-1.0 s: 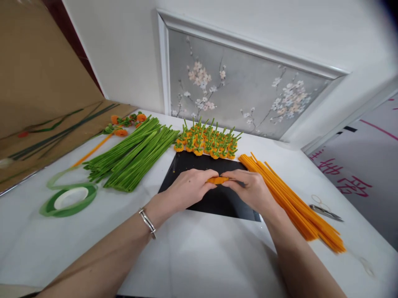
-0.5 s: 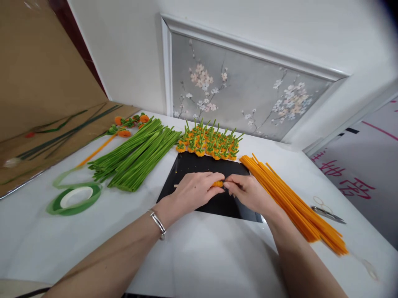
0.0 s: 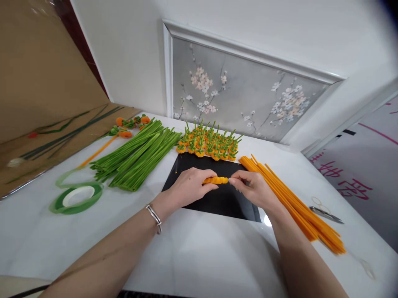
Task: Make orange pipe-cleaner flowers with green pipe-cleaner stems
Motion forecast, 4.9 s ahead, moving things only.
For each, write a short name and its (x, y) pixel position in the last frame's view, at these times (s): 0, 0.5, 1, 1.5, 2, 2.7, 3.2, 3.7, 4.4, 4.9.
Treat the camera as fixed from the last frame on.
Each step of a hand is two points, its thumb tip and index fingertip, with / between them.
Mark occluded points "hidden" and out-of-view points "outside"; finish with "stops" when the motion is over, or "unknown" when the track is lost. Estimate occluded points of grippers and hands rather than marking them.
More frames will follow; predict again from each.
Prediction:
coiled orange pipe cleaner: (216, 180) (218, 179) (220, 180) (222, 180) (219, 180) (224, 181) (222, 180) (223, 181) (224, 177) (221, 179)
left hand: (216, 186)/(217, 179) (217, 184)/(214, 180) (218, 187)/(219, 178) (217, 183)/(218, 182) (219, 190)/(218, 186) (218, 184)/(213, 187) (220, 186)/(220, 182) (220, 184)/(218, 189) (218, 184)/(222, 174) (217, 181)/(221, 178)
right hand: (230, 180)/(231, 187) (233, 177)/(236, 188) (235, 172)/(243, 191) (235, 172)/(243, 193) (232, 178)/(236, 190) (234, 177)/(239, 193) (235, 174)/(242, 194) (234, 175)/(242, 195) (236, 169)/(243, 194) (233, 171)/(240, 196)

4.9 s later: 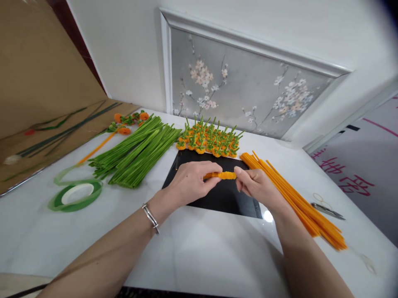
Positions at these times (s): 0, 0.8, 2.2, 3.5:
coiled orange pipe cleaner: (221, 175) (221, 173) (220, 172) (208, 172)
right hand: (234, 168)/(241, 193) (237, 174)/(238, 184) (236, 173)/(232, 169) (247, 170)/(243, 172)

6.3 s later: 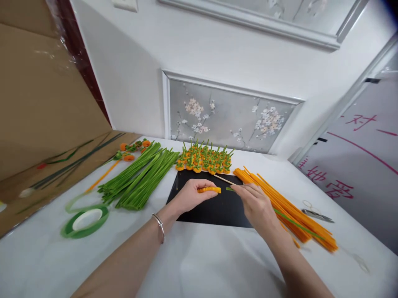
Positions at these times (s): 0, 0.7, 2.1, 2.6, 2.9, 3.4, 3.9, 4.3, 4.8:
coiled orange pipe cleaner: (210, 190) (216, 195) (218, 197) (216, 196) (220, 195) (224, 194) (223, 195) (219, 197) (220, 199)
green pipe cleaner: (277, 213) (268, 209) (272, 209) (275, 210) (271, 210) (280, 215) (279, 214) (241, 200) (276, 212)
left hand: (217, 193)/(218, 191) (222, 200)/(224, 197) (219, 201)/(220, 201) (217, 200)/(219, 198) unknown
right hand: (242, 191)/(228, 187) (233, 198)/(225, 190) (236, 200)/(229, 197) (240, 200)/(237, 199) (235, 201)/(232, 202) (243, 197)/(240, 196) (240, 198)/(236, 196) (241, 201)/(237, 199) (237, 202)/(233, 202)

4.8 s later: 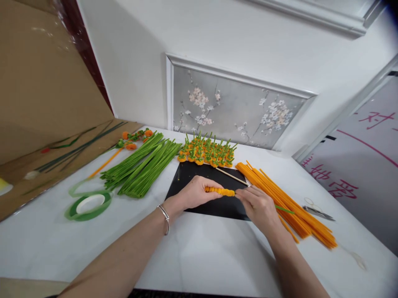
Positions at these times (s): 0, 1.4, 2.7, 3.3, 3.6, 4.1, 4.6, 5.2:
coiled orange pipe cleaner: (221, 191) (230, 195) (231, 194) (232, 194) (234, 194) (231, 195) (229, 195) (225, 193)
green pipe cleaner: (277, 207) (278, 214) (276, 213) (272, 210) (272, 207) (271, 207) (271, 207) (284, 231)
left hand: (221, 195)/(225, 190) (231, 200)/(235, 195) (232, 200)/(230, 183) (228, 197)/(226, 195) (228, 193)/(231, 195) (221, 194)/(225, 202) (223, 195)/(224, 205) (216, 194)/(217, 202)
right hand: (238, 195)/(233, 195) (237, 194)/(232, 195) (234, 199)/(235, 193) (230, 198)/(227, 192) stops

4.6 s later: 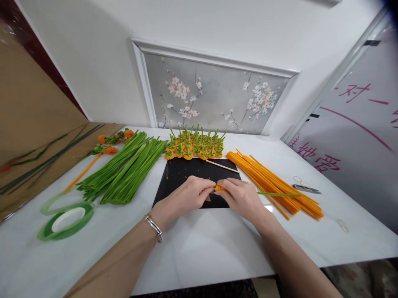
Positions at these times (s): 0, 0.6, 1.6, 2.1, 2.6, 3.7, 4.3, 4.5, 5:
coiled orange pipe cleaner: (218, 189) (215, 187) (217, 190) (208, 172) (216, 178) (213, 179) (215, 187) (218, 195) (221, 193)
green pipe cleaner: (260, 194) (274, 215) (260, 193) (211, 162) (223, 159) (229, 172) (234, 181) (241, 184) (239, 182)
left hand: (212, 190)/(214, 200) (205, 190)/(208, 197) (217, 186)/(220, 182) (208, 184)/(210, 163) (212, 196)/(220, 194) (216, 187)/(219, 184) (218, 185)/(221, 188) (218, 186)/(229, 201) (221, 203)/(231, 182)

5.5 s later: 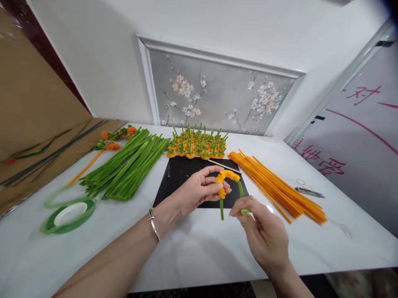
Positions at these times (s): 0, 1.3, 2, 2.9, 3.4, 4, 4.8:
coiled orange pipe cleaner: (223, 176) (230, 189) (217, 170) (218, 171) (222, 173) (222, 173) (229, 176)
green pipe cleaner: (240, 186) (249, 179) (238, 178) (239, 177) (244, 176) (244, 179) (249, 179)
left hand: (226, 186)/(223, 171) (236, 202)/(225, 200) (224, 179)/(222, 179) (224, 181)/(221, 179) (227, 185)/(227, 186) (229, 185)/(228, 187) (229, 185)/(224, 179)
right hand: (240, 212)/(232, 214) (274, 174)/(274, 176) (236, 210)/(232, 213) (236, 206)/(232, 211) (234, 202)/(228, 205) (234, 206)/(230, 204) (231, 204)/(230, 198)

